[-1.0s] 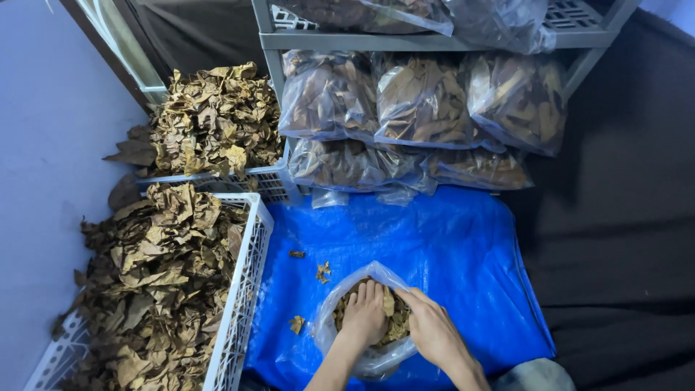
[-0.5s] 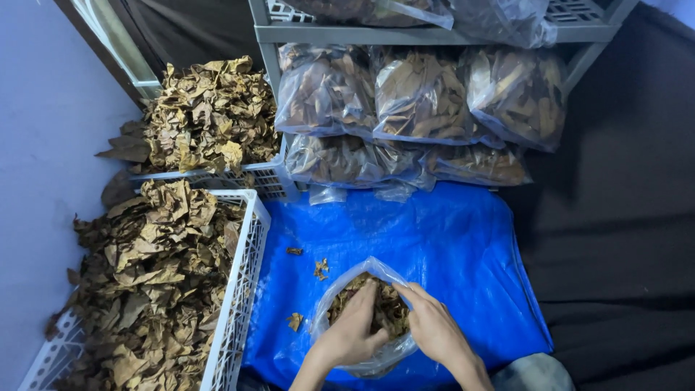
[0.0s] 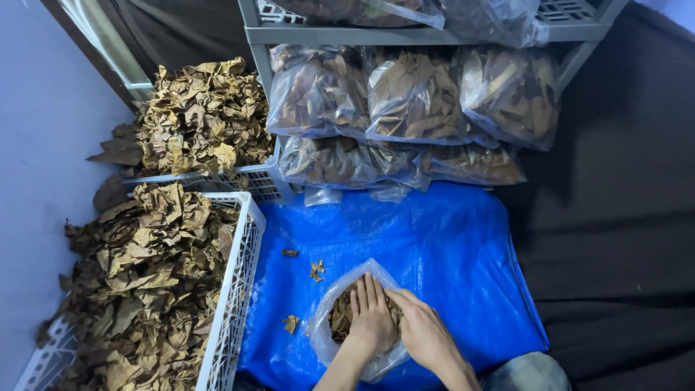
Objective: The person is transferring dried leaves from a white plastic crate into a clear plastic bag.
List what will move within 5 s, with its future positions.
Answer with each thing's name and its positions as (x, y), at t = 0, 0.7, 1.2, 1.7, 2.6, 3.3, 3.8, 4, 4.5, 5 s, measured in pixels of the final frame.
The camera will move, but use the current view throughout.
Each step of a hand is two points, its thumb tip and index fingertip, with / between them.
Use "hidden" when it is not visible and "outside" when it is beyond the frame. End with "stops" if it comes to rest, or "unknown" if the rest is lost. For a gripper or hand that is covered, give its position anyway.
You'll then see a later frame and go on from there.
left hand: (392, 316)/(373, 282) (391, 311)/(372, 286) (390, 313)/(370, 285) (335, 332)/(312, 297) (321, 346)/(310, 309) (176, 369)/(117, 351) (176, 374)/(133, 347) (171, 376)/(130, 342) (167, 375)/(125, 342) (163, 374)/(136, 338)
right hand: (413, 323)/(388, 289) (401, 320)/(382, 292) (406, 321)/(386, 290) (390, 313)/(385, 289) (349, 356)/(327, 314) (184, 347)/(171, 330) (191, 358)/(160, 327) (203, 340)/(177, 327) (193, 318)/(154, 322) (202, 317)/(160, 322)

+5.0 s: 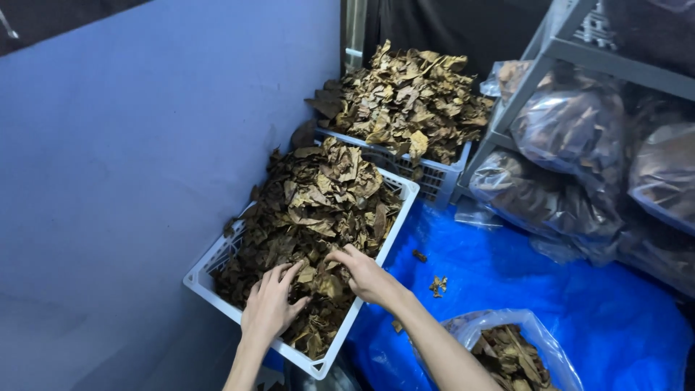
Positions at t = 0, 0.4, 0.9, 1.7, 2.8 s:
handful of dried leaves: (316, 281) (351, 265) (522, 336) (533, 359) (536, 355)
left hand: (307, 301)/(299, 260) (298, 280)/(298, 256) (520, 306)/(527, 292) (510, 330)/(534, 334) (543, 361)/(575, 343)
right hand: (359, 274)/(326, 258) (403, 248)/(394, 239) (511, 358)/(513, 304) (539, 380)/(544, 321) (590, 357)/(581, 360)

